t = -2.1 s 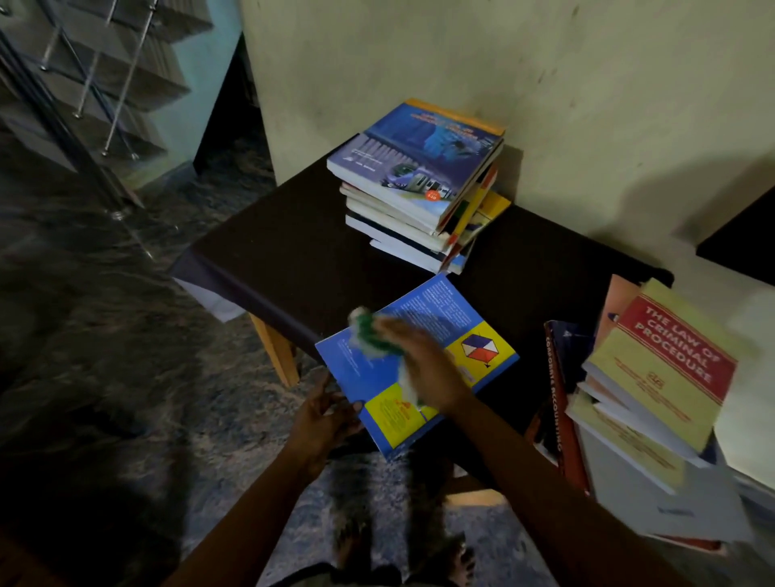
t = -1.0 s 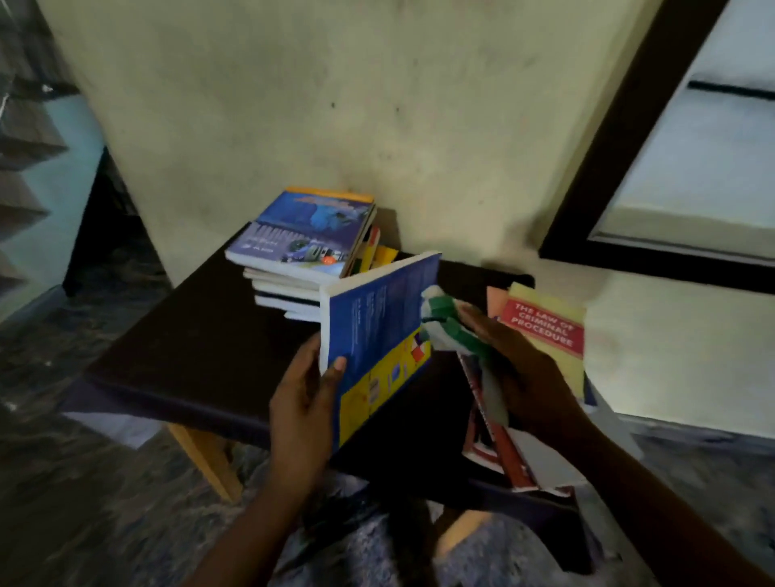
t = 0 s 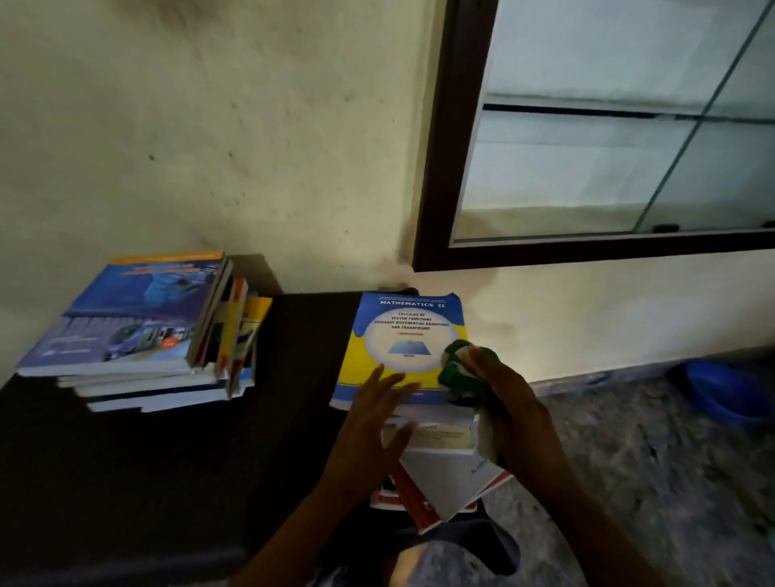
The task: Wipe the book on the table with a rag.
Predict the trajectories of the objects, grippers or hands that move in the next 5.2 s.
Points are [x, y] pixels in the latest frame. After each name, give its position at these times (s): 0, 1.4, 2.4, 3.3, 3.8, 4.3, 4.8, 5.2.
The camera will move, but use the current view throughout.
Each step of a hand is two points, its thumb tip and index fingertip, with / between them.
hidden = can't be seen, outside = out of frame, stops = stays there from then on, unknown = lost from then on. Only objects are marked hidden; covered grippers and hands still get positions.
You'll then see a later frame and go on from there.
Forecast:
green and white striped rag: [463, 373] [267, 346] [132, 313] outside outside outside [6, 474] outside
blue-purple book with orange back cover: [131, 312] [131, 312] [140, 316] outside outside outside outside outside
left hand: [413, 416]/[420, 383] [99, 373]/[118, 380] [64, 351]/[61, 367] outside outside outside outside outside
right hand: [479, 395]/[464, 350] [299, 345]/[261, 322] [171, 318]/[129, 296] outside outside outside [44, 475]/outside outside

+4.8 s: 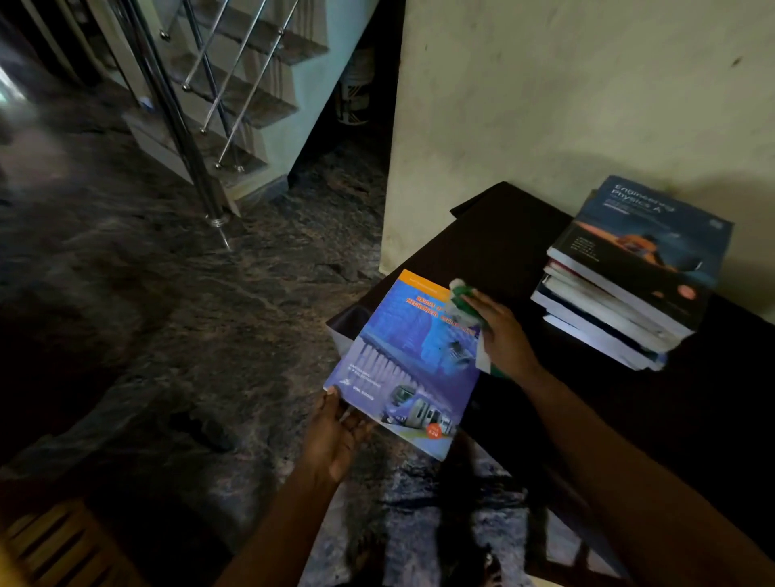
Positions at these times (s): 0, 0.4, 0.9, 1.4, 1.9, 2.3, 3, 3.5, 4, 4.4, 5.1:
green and white striped rag: [467, 305] [417, 391] [467, 379] [543, 335] [466, 273] [460, 261] [495, 285] [411, 355] [592, 435] outside outside
blue-purple book with orange back cover: [409, 363] [413, 359] [417, 348] [434, 300] [427, 316] [431, 325] [433, 318] [440, 315] [441, 328] [619, 458] [761, 515]
left hand: [338, 387]/[352, 381] [335, 387]/[352, 380] [374, 362]/[365, 344] [420, 348]/[453, 326] [381, 323]/[378, 318] [370, 330]/[366, 334] [362, 331]/[375, 330] [379, 336]/[385, 333] [400, 366]/[390, 347] [570, 493]/[566, 481] outside
right hand: [484, 323]/[466, 289] [422, 420]/[406, 393] [497, 398]/[476, 358] [561, 363]/[555, 315] [483, 289]/[473, 254] [461, 277]/[465, 256] [506, 300]/[506, 279] [418, 395]/[407, 352] [604, 483]/[626, 417] outside outside

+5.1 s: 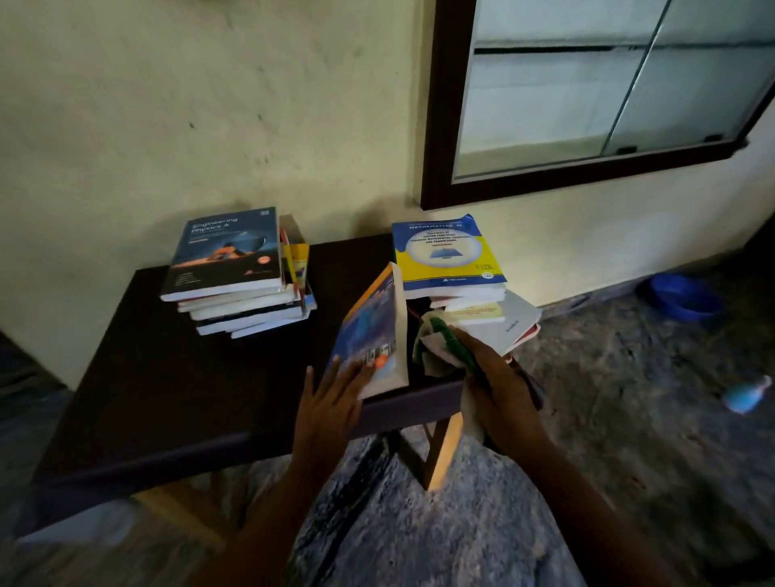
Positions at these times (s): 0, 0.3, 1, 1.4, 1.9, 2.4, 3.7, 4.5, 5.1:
green and white striped rag: [441, 346] [439, 344] [444, 352] [438, 352] [316, 339] [218, 267] [73, 336] [36, 414] [38, 437]
blue-purple book with orange back cover: [373, 333] [357, 351] [362, 370] [377, 351] [389, 348] stops
dark Engineering Physics book: [225, 252] [225, 252] [225, 252] [225, 252] [225, 252] [221, 251] [78, 412] [78, 407] [79, 406]
left hand: [363, 405]/[372, 355] [357, 401]/[379, 356] [381, 418]/[410, 396] [402, 412]/[416, 377] [177, 389]/[196, 390] [185, 281]/[183, 288] outside outside outside
right hand: [468, 371]/[455, 332] [462, 365]/[453, 330] [469, 373]/[459, 338] [457, 368]/[446, 337] [337, 348]/[319, 322] [243, 285]/[216, 250] [92, 339]/[75, 320] [59, 405]/[35, 401] [65, 471]/[17, 447]

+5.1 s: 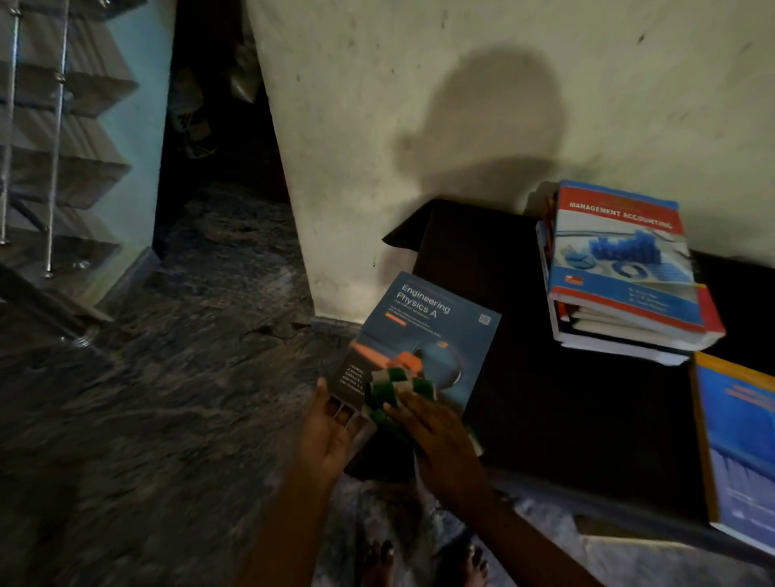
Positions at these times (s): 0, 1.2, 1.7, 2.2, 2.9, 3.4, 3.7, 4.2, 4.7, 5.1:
green and white striped rag: [395, 393] [472, 303] [428, 285] [464, 296] [462, 375] outside outside outside outside outside
dark Engineering Physics book: [414, 363] [427, 357] [430, 358] [427, 356] [440, 360] hidden hidden outside outside outside
left hand: [328, 384]/[352, 382] [370, 369]/[352, 370] [372, 381]/[369, 367] [375, 387]/[376, 371] [379, 347]/[386, 335] outside/[731, 460] outside outside outside outside
right hand: [411, 442]/[384, 400] [493, 329]/[480, 288] [420, 318]/[420, 280] [474, 321]/[463, 291] [500, 408]/[483, 359] outside outside outside outside outside

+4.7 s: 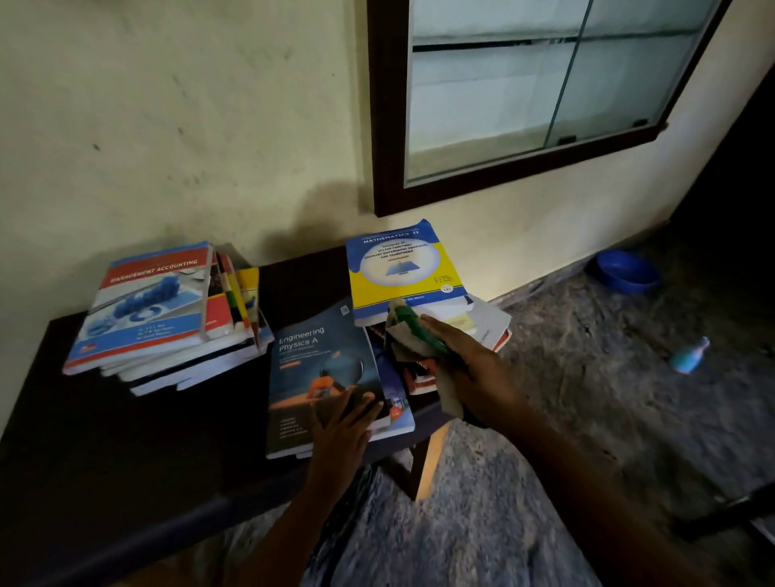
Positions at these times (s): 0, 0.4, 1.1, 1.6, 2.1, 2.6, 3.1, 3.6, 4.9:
green and white striped rag: [417, 336] [430, 351] [429, 339] [374, 371] [397, 373] [383, 378] [381, 372] [363, 347] [328, 389]
blue and yellow Mathematics II book: [403, 269] [403, 269] [364, 274] [327, 357] [333, 362] [336, 397] [341, 379] [346, 390] [344, 380]
dark Engineering Physics book: [325, 378] [338, 373] [332, 450] [332, 450] [332, 450] hidden hidden hidden hidden
book stack with yellow and red Criminal Procedure book: [466, 327] [466, 327] [466, 327] [466, 327] [466, 327] [466, 327] [466, 327] [466, 327] [414, 292]
left hand: [371, 432]/[382, 401] [360, 348]/[369, 350] [323, 319]/[331, 313] [284, 407]/[272, 409] [295, 399]/[278, 389] [297, 433]/[274, 423] [320, 416]/[291, 402] [298, 327]/[305, 327] [363, 296]/[381, 303]
right hand: [440, 358]/[428, 316] [457, 377]/[438, 338] [452, 368]/[437, 328] [402, 386]/[382, 349] [418, 387]/[400, 358] [411, 395]/[391, 361] [408, 386]/[386, 351] [369, 360]/[352, 337] [416, 284]/[414, 282]

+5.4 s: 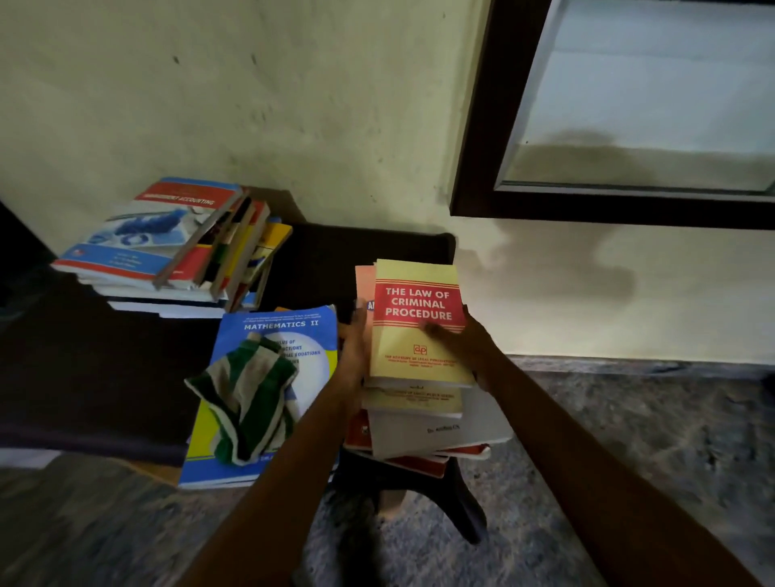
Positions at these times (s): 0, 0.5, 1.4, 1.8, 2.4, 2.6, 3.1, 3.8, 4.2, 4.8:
green and white striped rag: [246, 397] [246, 397] [246, 397] [246, 397] [266, 369] [274, 368] [95, 253] [13, 224] outside outside
red, white and blue Management Accounting book: [151, 228] [151, 228] [151, 228] [151, 228] [151, 228] [151, 228] [151, 228] outside outside outside
book stack with yellow and red Criminal Procedure book: [419, 329] [428, 361] [421, 343] [421, 341] [421, 341] [421, 341] [421, 341] hidden hidden hidden
left hand: [367, 301]/[391, 319] [376, 333]/[386, 336] [391, 361]/[381, 335] [337, 396]/[341, 369] [119, 389]/[134, 374] [119, 381]/[137, 369] [6, 267]/[37, 273] outside outside outside
right hand: [416, 326]/[428, 315] [490, 367]/[495, 368] [478, 387]/[482, 386] [439, 407]/[436, 392] [189, 403]/[226, 368] [233, 399]/[238, 377] [75, 268]/[53, 234] [12, 235]/outside outside outside

